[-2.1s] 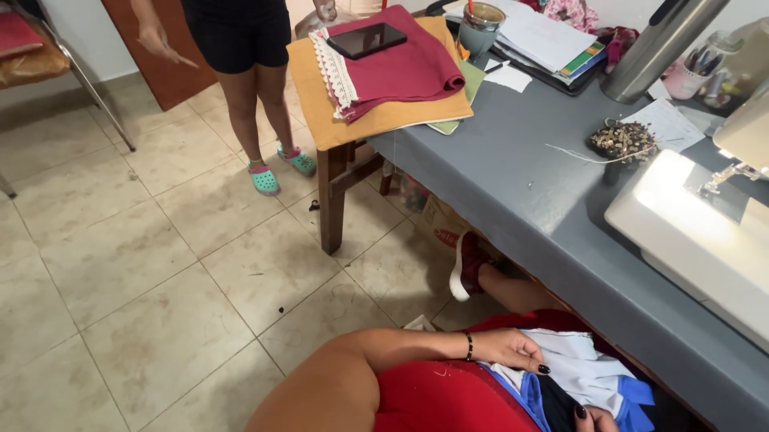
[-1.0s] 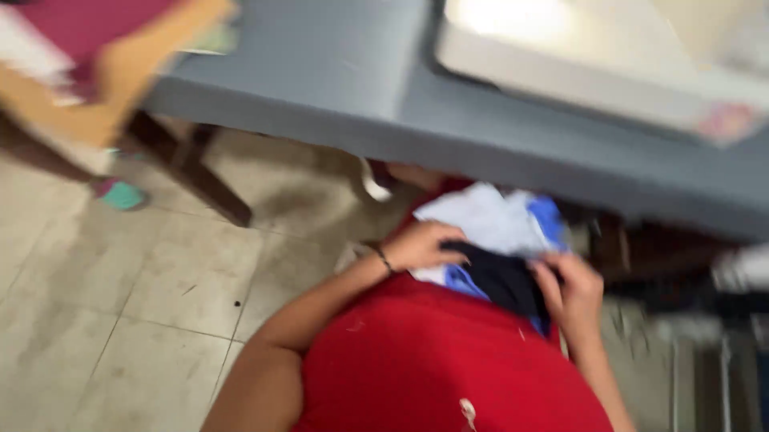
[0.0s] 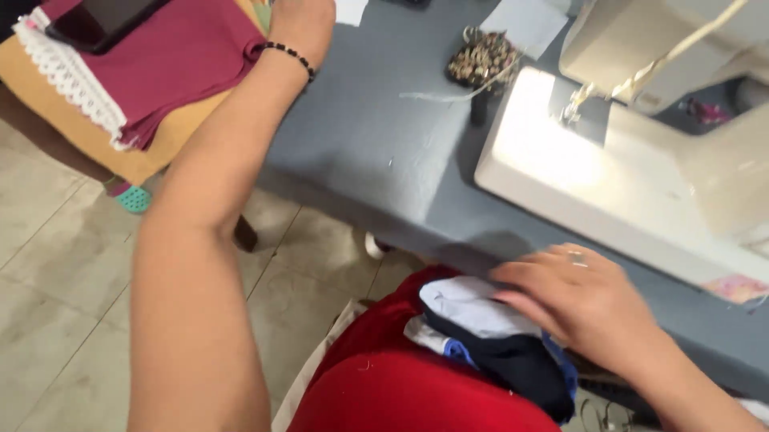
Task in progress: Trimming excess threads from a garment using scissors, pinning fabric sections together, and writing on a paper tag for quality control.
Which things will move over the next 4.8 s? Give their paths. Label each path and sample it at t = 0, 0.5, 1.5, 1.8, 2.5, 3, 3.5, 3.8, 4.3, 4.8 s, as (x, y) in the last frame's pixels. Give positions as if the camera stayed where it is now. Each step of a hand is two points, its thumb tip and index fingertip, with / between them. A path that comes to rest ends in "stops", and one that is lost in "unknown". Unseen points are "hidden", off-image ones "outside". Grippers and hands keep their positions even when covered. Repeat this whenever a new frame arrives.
black pen with white cap: hidden outside (373, 9) (373, 19) (373, 19) (373, 19) hidden hidden hidden hidden
small torn white paper scrap: (350, 11) (350, 11) (350, 11) (350, 11) (364, 21) (377, 29) (351, 30) stops
right hand: (500, 296)/(500, 274) (399, 191)/(407, 181) (417, 227)/(415, 215) (427, 226)/(422, 215) (463, 267)/(457, 248) (500, 303)/(496, 288) (521, 272)/(514, 265) (511, 274)/(507, 267) (505, 266)/(500, 260) (500, 269)/(498, 262)

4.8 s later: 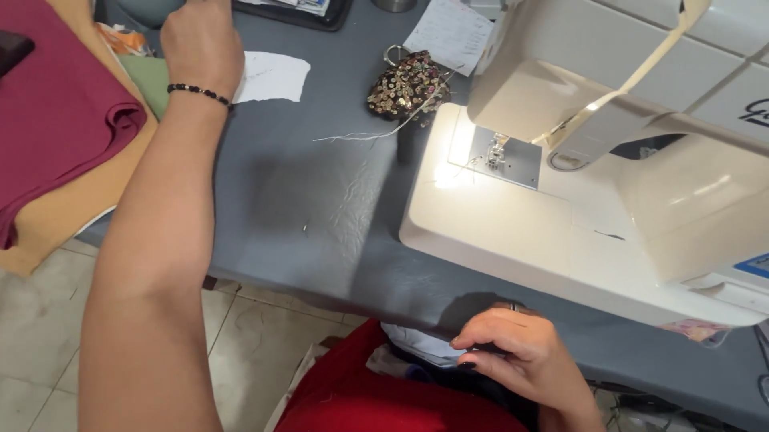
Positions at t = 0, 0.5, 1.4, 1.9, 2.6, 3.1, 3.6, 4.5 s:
white, navy and blue garment: (433, 360) (433, 360) (433, 360) (433, 360) (433, 360) (491, 401) (500, 429) outside
left hand: (213, 22)/(221, 21) (203, 63)/(219, 65) (136, 78)/(151, 79) unknown
right hand: (461, 357)/(459, 346) (457, 358)/(457, 349) (464, 357)/(461, 346) (462, 348)/(463, 338) outside (554, 418)/(558, 403) outside outside

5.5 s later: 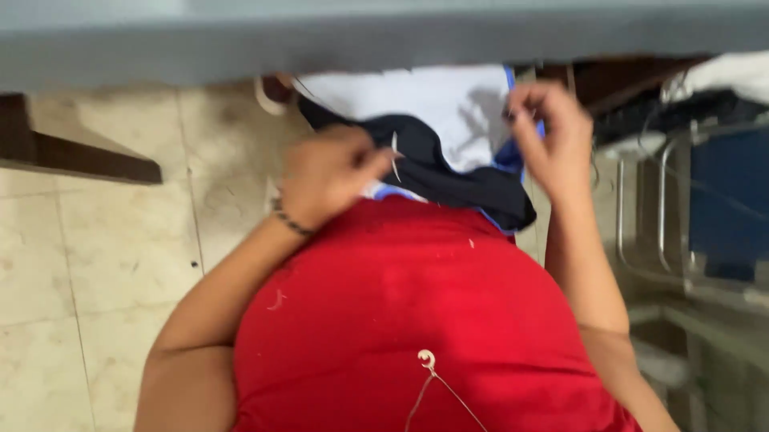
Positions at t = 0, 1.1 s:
white, navy and blue garment: (427, 138) (345, 145)
left hand: (391, 154)/(365, 160) outside
right hand: (514, 113)/(514, 105) (196, 60)/(170, 18)

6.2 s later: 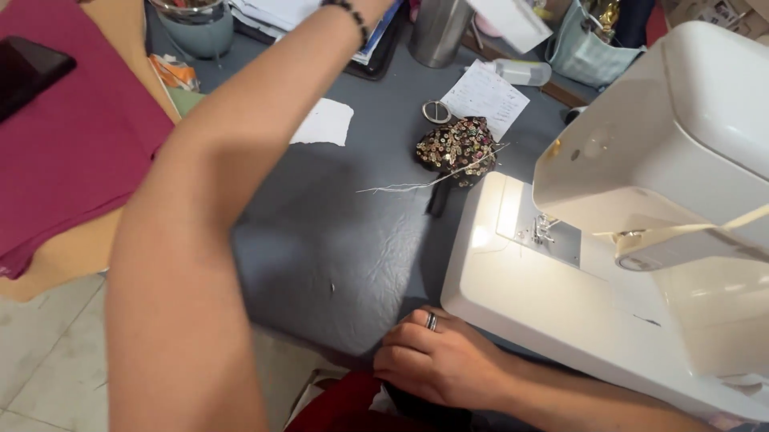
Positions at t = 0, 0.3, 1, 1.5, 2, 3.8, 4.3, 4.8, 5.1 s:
black pen with white cap: hidden hidden hidden hidden hidden hidden hidden (327, 86) (318, 123)
small torn white paper scrap: (322, 124) (322, 124) (322, 124) (322, 124) (322, 124) (322, 124) (322, 124) (322, 124) (305, 195)
long white paper strip with handwriting: hidden (409, 56) (341, 252) (346, 254) (344, 244) hidden hidden hidden hidden
right hand: (382, 371)/(377, 361) (380, 375)/(377, 365) (373, 382)/(373, 368) (376, 386)/(375, 369) (379, 376)/(371, 369) (376, 371)/(380, 365) (378, 383)/(382, 372) (375, 381)/(379, 370) (375, 376)/(379, 367)

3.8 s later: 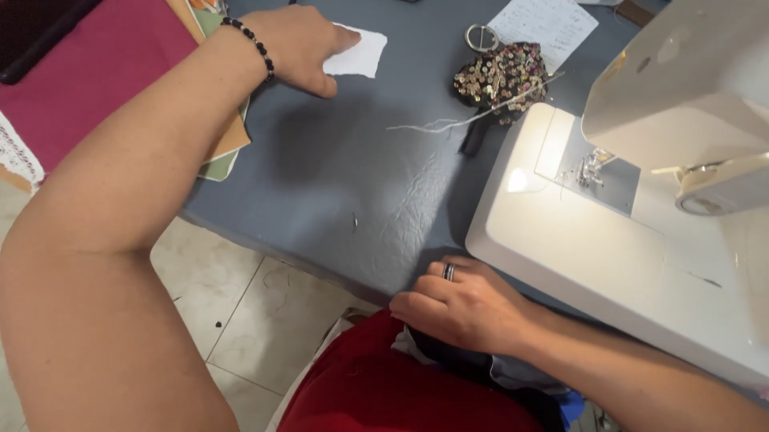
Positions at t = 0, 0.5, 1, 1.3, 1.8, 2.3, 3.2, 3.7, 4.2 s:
black pen with white cap: hidden hidden (363, 12) (352, 53) (397, 179) (352, 128) (360, 126) (364, 132) (381, 142)
small torn white paper scrap: (357, 53) (357, 53) (357, 53) (330, 124) (288, 164) (226, 225) (213, 211) (214, 218) (190, 223)
right hand: (397, 306)/(401, 301) (397, 316)/(402, 308) (395, 314)/(399, 305) (395, 310)/(400, 302) (334, 163)/(316, 147) (319, 143)/(317, 158) (317, 146)/(319, 157) (321, 147)/(319, 152) (315, 177)/(320, 186)

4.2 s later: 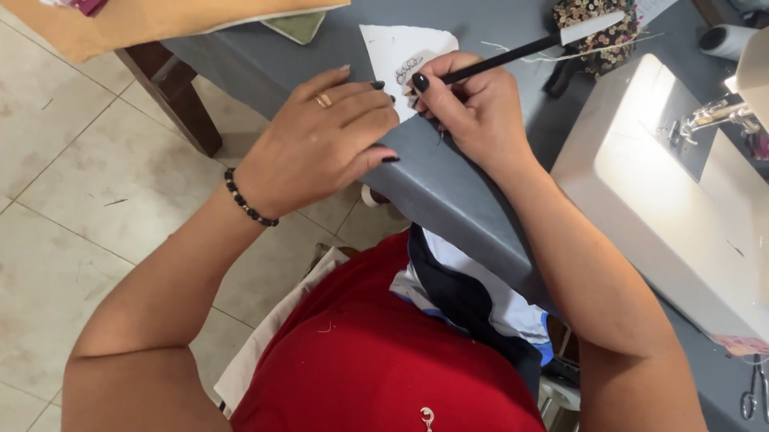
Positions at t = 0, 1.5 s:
left hand: (392, 151)/(393, 124) (403, 174)/(397, 122)

